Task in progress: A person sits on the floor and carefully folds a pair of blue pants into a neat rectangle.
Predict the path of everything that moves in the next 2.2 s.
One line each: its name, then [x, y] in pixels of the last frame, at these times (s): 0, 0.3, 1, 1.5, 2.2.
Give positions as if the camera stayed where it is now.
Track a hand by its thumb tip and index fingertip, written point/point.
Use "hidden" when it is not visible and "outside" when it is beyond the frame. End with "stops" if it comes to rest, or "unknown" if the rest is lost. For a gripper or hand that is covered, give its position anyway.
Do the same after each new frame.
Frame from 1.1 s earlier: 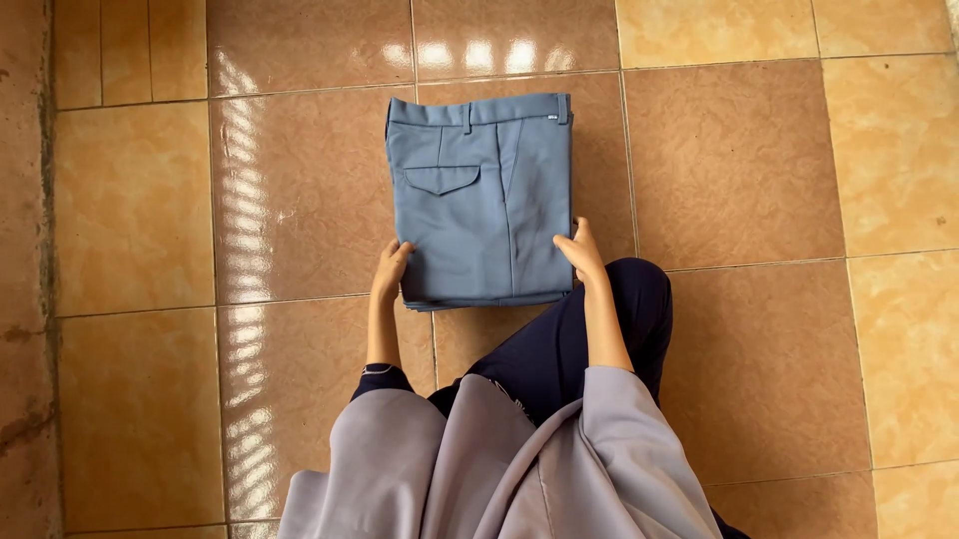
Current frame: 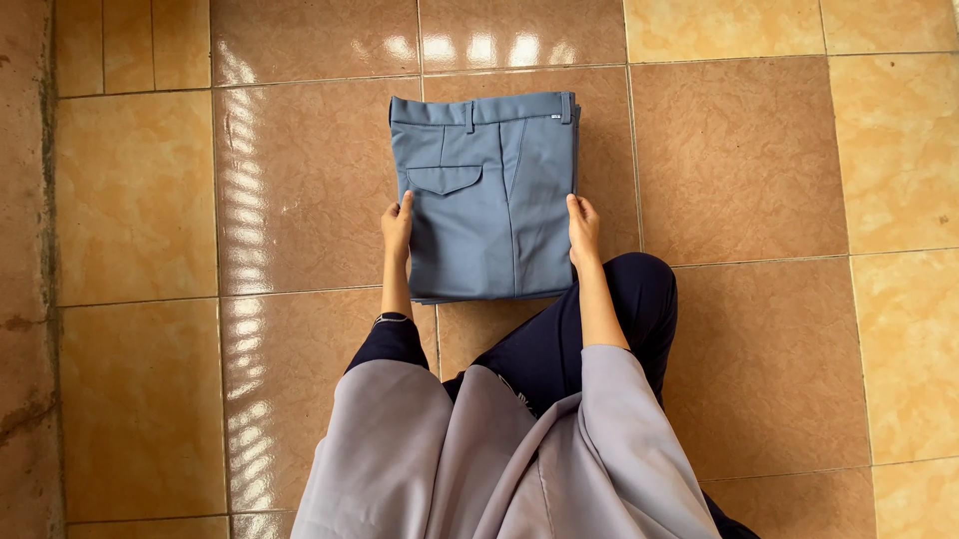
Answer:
left hand: [409, 194]/[413, 205] [417, 232]/[412, 236] [410, 228]/[413, 229] [412, 230]/[415, 233] [413, 242]/[415, 244]

